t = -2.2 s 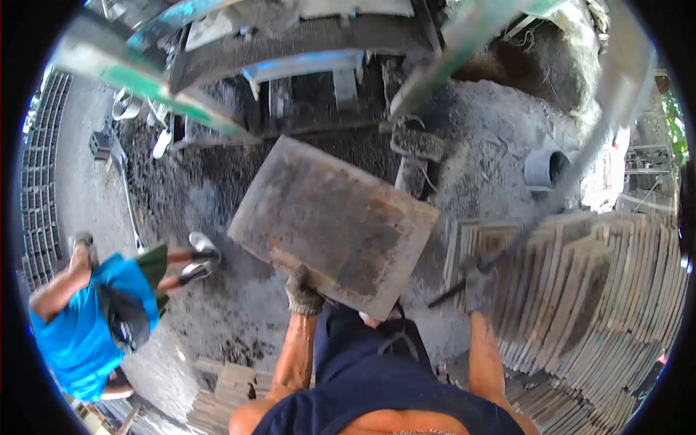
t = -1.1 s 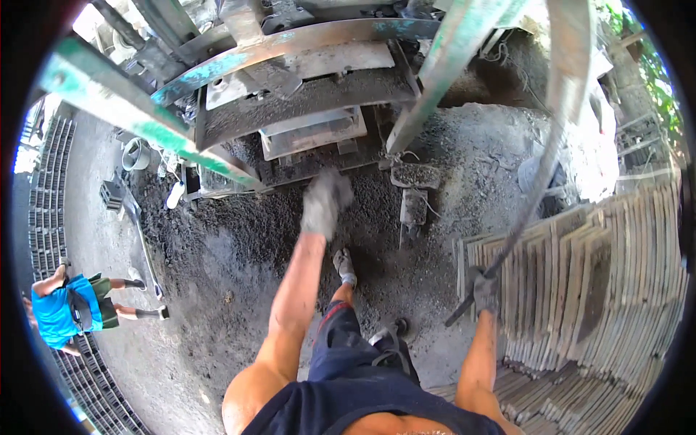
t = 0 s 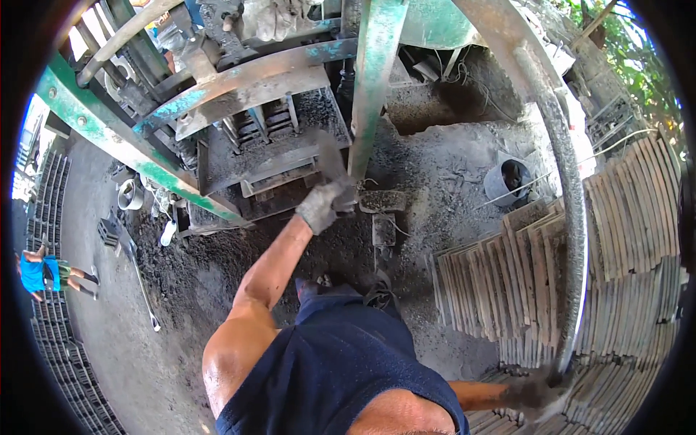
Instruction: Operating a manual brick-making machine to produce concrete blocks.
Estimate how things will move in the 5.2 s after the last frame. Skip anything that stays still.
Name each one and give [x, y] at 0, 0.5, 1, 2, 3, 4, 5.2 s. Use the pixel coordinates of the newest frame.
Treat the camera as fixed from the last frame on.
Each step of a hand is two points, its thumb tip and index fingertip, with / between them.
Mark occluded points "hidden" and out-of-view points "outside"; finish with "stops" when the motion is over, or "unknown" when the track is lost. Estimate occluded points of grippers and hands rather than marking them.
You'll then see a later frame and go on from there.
long steel machine lever: [572, 207] [560, 47] outside hidden hidden hidden hidden
pointed steel trowel: [332, 165] [432, 189] [340, 190] [269, 113] [269, 228] [271, 253] [259, 258]
pointed steel trowel: [336, 172] [438, 195] [353, 190] [283, 109] hidden [354, 114] [353, 156]
left hand: [346, 180]/[353, 182] [431, 228]/[429, 223] [365, 214]/[361, 214] [250, 124]/[248, 119] [269, 233]/[260, 222] [270, 267]/[263, 259] [257, 268]/[250, 258]
right hand: [569, 364]/[578, 370] [633, 247]/[640, 252] [363, 209]/[352, 206] [268, 111]/[271, 111] [319, 92]/[324, 88] [351, 112]/[342, 105] [342, 167]/[349, 165]

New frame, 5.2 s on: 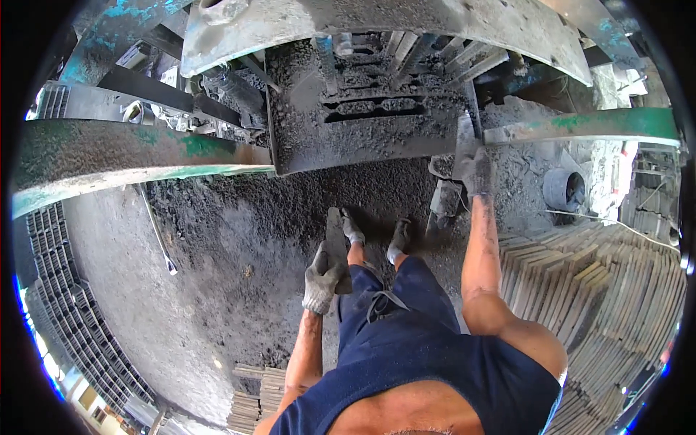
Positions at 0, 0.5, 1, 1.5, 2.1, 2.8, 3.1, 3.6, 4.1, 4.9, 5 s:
pointed steel trowel: [336, 245] [312, 230] [312, 204] [326, 194] [319, 214] [282, 306] [239, 294] [239, 260] [252, 318] [201, 258] [215, 274]
pointed steel trowel: [467, 139] [446, 158] [460, 205] [457, 217] [435, 231] [413, 216] [385, 240] [387, 271] [366, 245] [341, 314] [356, 317]
left hand: [340, 267]/[325, 245] [316, 256]/[301, 230] [310, 230]/[307, 202] [317, 230]/[313, 197] [316, 248]/[307, 216] [286, 304]/[287, 304] [246, 304]/[243, 296] [245, 277]/[236, 261] [254, 328]/[254, 324] [200, 265]/[200, 250] [219, 282]/[220, 269]
right hand: [455, 153]/[461, 150] [445, 181]/[446, 162] [464, 224]/[474, 206] [460, 233]/[470, 218] [441, 246]/[447, 229] [420, 224]/[425, 208] [391, 251]/[394, 244] [389, 285]/[391, 276] [371, 251]/[377, 246] [335, 323]/[343, 319] [354, 326]/[359, 323]

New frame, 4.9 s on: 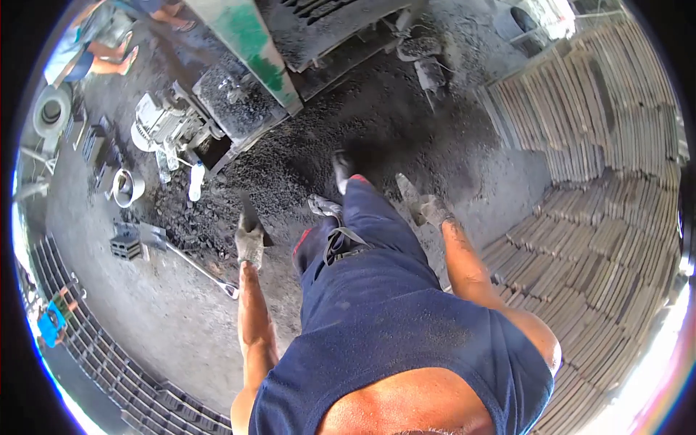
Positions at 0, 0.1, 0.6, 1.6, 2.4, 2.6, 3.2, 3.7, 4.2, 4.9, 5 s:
pointed steel trowel: [251, 221] [273, 234] [337, 287] [315, 250] [328, 199] [313, 187] [303, 199] [308, 145] [415, 49] [387, 15] [372, 9]
pointed steel trowel: [410, 197] [424, 191] [466, 172] [458, 187] [467, 129] [455, 134] [438, 113] [421, 81] [400, 41] [417, 25] [417, 12]
left hand: [254, 227]/[247, 214] [281, 239]/[275, 227] [340, 284]/[337, 283] [321, 254]/[312, 247] [336, 202]/[328, 196] [320, 191]/[316, 185] [312, 206]/[305, 200] [321, 156]/[307, 144] [411, 84]/[408, 55] [393, 46]/[386, 19] [384, 38]/[370, 14]
right hand: [411, 206]/[415, 203] [429, 199]/[431, 198] [471, 180]/[473, 179] [464, 194]/[461, 191] [470, 140]/[471, 137] [461, 142]/[463, 140] [439, 126]/[441, 123] [432, 92]/[431, 89] [426, 55]/[418, 51] [416, 19]/[407, 21] [432, 18]/[429, 22]

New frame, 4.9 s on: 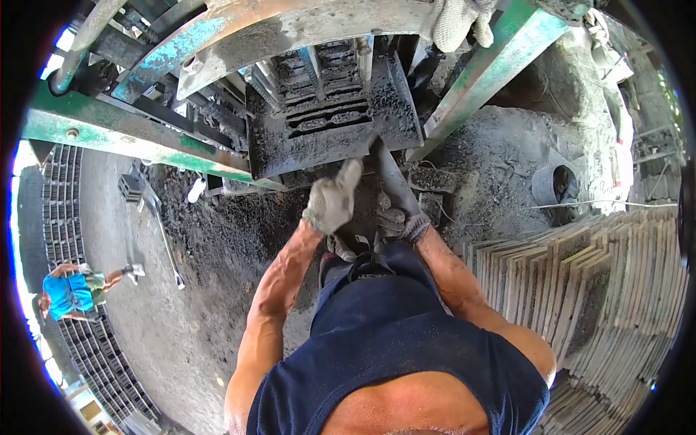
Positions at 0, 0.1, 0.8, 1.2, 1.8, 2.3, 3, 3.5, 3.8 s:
pointed steel trowel: [357, 158] [348, 144] [341, 192] [341, 176] [370, 190] [330, 152] [361, 186] [313, 207] [284, 206]
pointed steel trowel: [391, 176] [387, 167] [363, 178] [400, 164] [418, 137] [404, 150] [375, 153] [392, 159] [391, 155]
left hand: [345, 194]/[351, 163] [342, 181]/[341, 150] [340, 191]/[337, 174] [347, 192]/[334, 171] [359, 227]/[359, 195] [336, 178]/[322, 156] [363, 203]/[356, 180] [312, 224]/[304, 207] [283, 221]/[279, 203]
right hand: [395, 169]/[384, 168] [402, 178]/[392, 184] [386, 190]/[381, 177] [413, 177]/[411, 167] [427, 152]/[424, 148] [415, 177]/[413, 165] [393, 178]/[392, 165] [393, 162]/[399, 160] [392, 156]/[396, 162]

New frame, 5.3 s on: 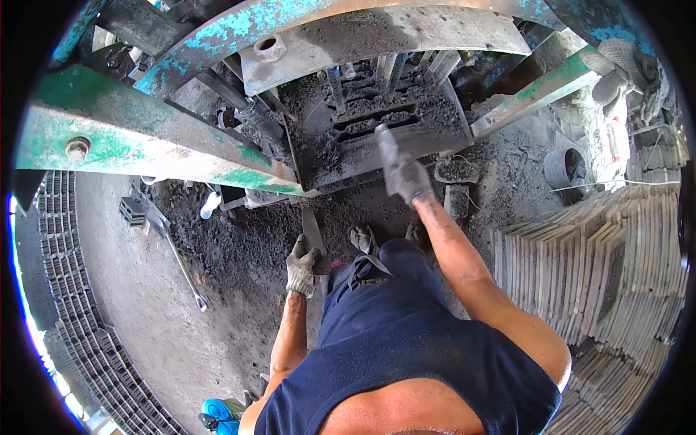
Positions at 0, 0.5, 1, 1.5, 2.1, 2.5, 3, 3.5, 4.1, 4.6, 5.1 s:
pointed steel trowel: [312, 234] [310, 236] [301, 253] [296, 269] [292, 273] [286, 286] [295, 275] [308, 250] [330, 222] [324, 234] [338, 221]
pointed steel trowel: [388, 154] [396, 163] [330, 197] [325, 195] [300, 144] [296, 125] [330, 134] [354, 137] [444, 111] [433, 131] [447, 94]
left hand: [313, 252]/[301, 238] [310, 255]/[296, 242] [307, 264]/[296, 251] [306, 282]/[296, 270] [302, 285]/[291, 275] [297, 300]/[282, 289] [305, 291]/[292, 280] [313, 264]/[300, 249] [335, 240]/[324, 223] [332, 249]/[317, 236] [354, 243]/[334, 230]
right hand: [383, 172]/[387, 171] [382, 181]/[385, 179] [333, 197]/[332, 193] [329, 196]/[325, 185] [302, 140]/[303, 142] [286, 121]/[291, 118] [334, 130]/[328, 130] [360, 138]/[357, 137] [436, 125]/[441, 120] [436, 140]/[440, 132] [418, 80]/[420, 77]

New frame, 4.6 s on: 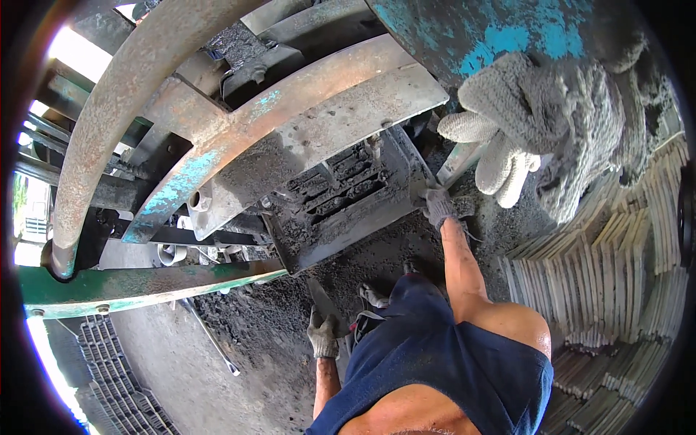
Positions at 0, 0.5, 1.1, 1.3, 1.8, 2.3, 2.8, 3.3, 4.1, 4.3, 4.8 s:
pointed steel trowel: [323, 302] [331, 291] [360, 247] [328, 245] [334, 276] [345, 290] [318, 301] [305, 302] [339, 286] [334, 295] [342, 288]
pointed steel trowel: [418, 183] [426, 139] [371, 234] [355, 247] [327, 243] [318, 275] [312, 268] [321, 300] [361, 271] [373, 259] [411, 234]
left hand: [330, 316]/[317, 304] [347, 310]/[330, 299] [367, 267]/[360, 254] [340, 257]/[337, 251] [343, 286]/[327, 269] [357, 288]/[363, 279] [336, 306]/[339, 297] [320, 323]/[312, 316] [341, 311]/[333, 301] [334, 315]/[330, 307] [352, 312]/[343, 299]
right hand: [421, 192]/[426, 181] [393, 133]/[396, 128] [371, 239]/[367, 233] [363, 245]/[355, 239] [344, 250]/[336, 245] [339, 278]/[330, 272] [345, 280]/[334, 272] [331, 299]/[306, 292] [381, 264]/[356, 244] [394, 275]/[379, 248] [424, 257]/[419, 231]

